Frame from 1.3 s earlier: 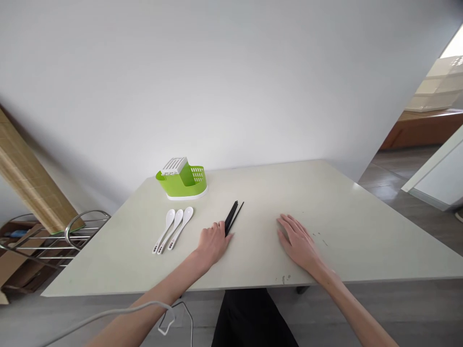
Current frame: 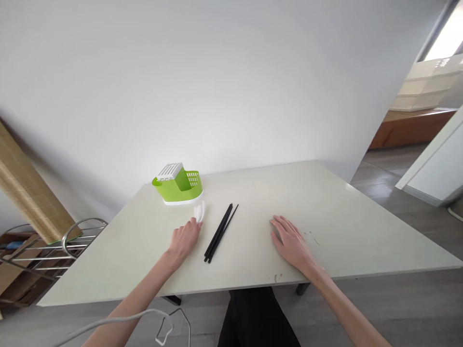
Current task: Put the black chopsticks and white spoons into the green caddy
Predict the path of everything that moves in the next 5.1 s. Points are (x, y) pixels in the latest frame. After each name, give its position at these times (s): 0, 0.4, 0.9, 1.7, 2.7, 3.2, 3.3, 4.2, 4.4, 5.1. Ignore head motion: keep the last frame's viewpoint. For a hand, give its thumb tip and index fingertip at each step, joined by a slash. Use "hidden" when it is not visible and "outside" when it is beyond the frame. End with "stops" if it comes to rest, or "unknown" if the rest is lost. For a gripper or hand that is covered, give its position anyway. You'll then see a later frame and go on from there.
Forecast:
green utensil caddy: (179, 186) (179, 186) (179, 186) (179, 186) (250, 180) (243, 182) stops
pair of black chopsticks: (218, 230) (218, 230) (218, 230) (218, 230) (218, 230) (218, 230) (218, 230) (218, 230) (217, 227) (209, 215)
white soup spoon: (197, 214) (252, 216) (251, 214) (250, 229) stops
white soup spoon: (200, 213) (255, 217) (257, 216) (256, 229) stops
white soup spoon: (203, 210) (259, 213) (261, 212) (260, 227) stops
left hand: (200, 223)/(195, 228) (254, 227)/(248, 227) (256, 229)/(250, 226) (180, 174)/(177, 165) (247, 163)/(247, 162) (213, 214)/(214, 214) (207, 223)/(207, 225) (211, 239)/(210, 236) (211, 239)/(210, 236) (199, 232)/(201, 230)
right hand: (272, 231)/(269, 221) (274, 230)/(270, 219) (273, 230)/(269, 218) (275, 232)/(271, 220) (276, 231)/(271, 221) (275, 230)/(272, 220) (277, 225)/(274, 216) (262, 194)/(259, 187) (263, 196)/(260, 187) (282, 200)/(281, 192)

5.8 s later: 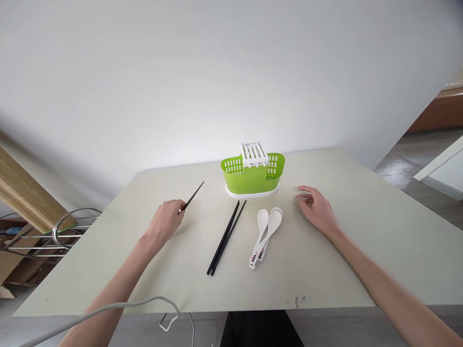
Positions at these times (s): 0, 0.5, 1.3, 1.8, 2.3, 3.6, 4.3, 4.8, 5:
pair of black chopsticks: (190, 200) (182, 197) (189, 198) (183, 202) (188, 183) (227, 153) stops
pair of black chopsticks: (224, 237) (224, 237) (224, 237) (224, 237) (224, 237) (224, 237) (224, 237) (218, 239) (212, 236)
left hand: (184, 211)/(186, 213) (193, 201)/(189, 198) (195, 195)/(194, 199) (190, 194)/(187, 193) (185, 163)/(184, 168) (228, 142)/(225, 145) (228, 202)/(221, 202) (228, 220)/(226, 224) (227, 224)/(226, 227)

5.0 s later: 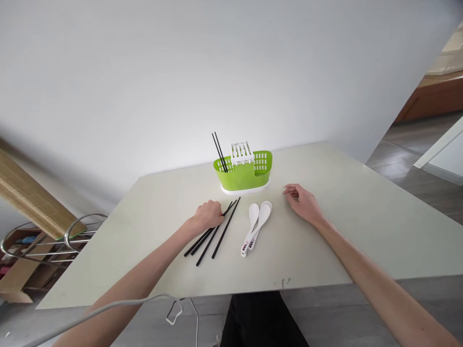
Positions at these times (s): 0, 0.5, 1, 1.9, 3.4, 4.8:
pair of black chopsticks: (207, 231) (190, 167) (192, 176) (198, 177) (214, 157) (214, 157)
pair of black chopsticks: (221, 230) (221, 230) (221, 230) (221, 230) (221, 230) (181, 195)
left hand: (221, 220)/(220, 223) (192, 159)/(188, 164) (195, 171)/(191, 173) (201, 175)/(196, 178) (221, 202)/(215, 207) (191, 205)/(187, 203)

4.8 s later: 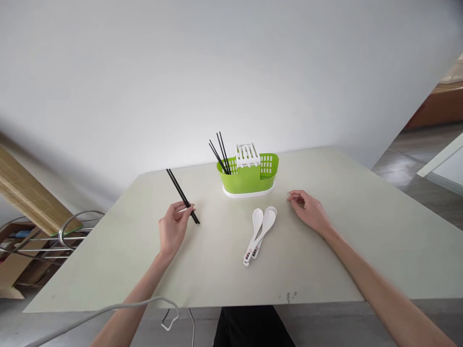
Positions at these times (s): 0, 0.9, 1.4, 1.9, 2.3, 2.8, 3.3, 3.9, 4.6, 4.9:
pair of black chopsticks: (183, 197) (166, 218) (162, 204) (181, 201) (180, 204) (173, 207) (167, 211) (163, 214) (163, 176) (196, 147)
left hand: (193, 207)/(188, 205) (172, 214)/(170, 218) (174, 205)/(165, 203) (192, 206)/(184, 202) (184, 199)/(183, 200) (179, 203)/(177, 206) (171, 207)/(170, 209) (168, 210)/(166, 212) (168, 169)/(167, 173) (195, 135)/(191, 146)

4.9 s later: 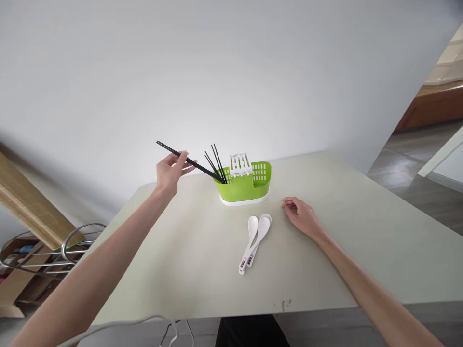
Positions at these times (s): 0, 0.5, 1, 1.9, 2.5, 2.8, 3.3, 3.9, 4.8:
pair of black chopsticks: (190, 161) (207, 166) (211, 167) stops
white soup spoon: (250, 240) (250, 240) (250, 240) (245, 235) (183, 166) (202, 164) (212, 175) stops
left hand: (189, 150)/(187, 160) (211, 162)/(209, 166) (214, 168)/(206, 168) (248, 215)/(243, 218) (169, 160)/(166, 160) (192, 159)/(190, 159) (208, 175)/(210, 173) (199, 194)/(199, 189) (190, 221)/(192, 220)
right hand: (287, 208)/(282, 203) (288, 205)/(282, 200) (287, 205)/(283, 201) (288, 206)/(284, 201) (288, 206)/(283, 202) (287, 207)/(283, 202) (287, 206)/(283, 201) (287, 206)/(283, 202) (269, 214)/(278, 225)

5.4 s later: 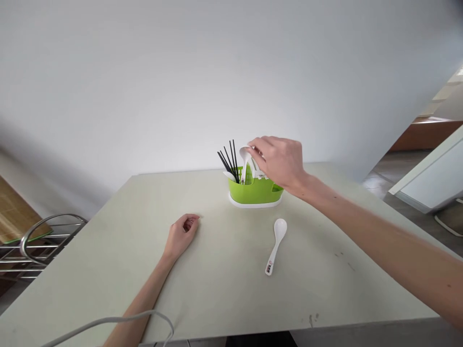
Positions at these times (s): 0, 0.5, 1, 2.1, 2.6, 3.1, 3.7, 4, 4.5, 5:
white soup spoon: (245, 163) (234, 177) (236, 172) (238, 182) (238, 182) (238, 182) (238, 182) (238, 182) (238, 182) hidden
white soup spoon: (277, 243) (277, 243) (277, 243) (277, 243) (284, 251) (284, 251) (269, 205) (253, 142) (232, 165) (233, 176)
right hand: (249, 146)/(251, 151) (240, 172)/(240, 178) (242, 166)/(241, 173) (284, 214)/(284, 210) (277, 227)/(277, 228) (268, 242)/(279, 237) (261, 190)/(278, 197) (254, 134)/(260, 134) (237, 167)/(236, 166) (238, 180)/(239, 181)

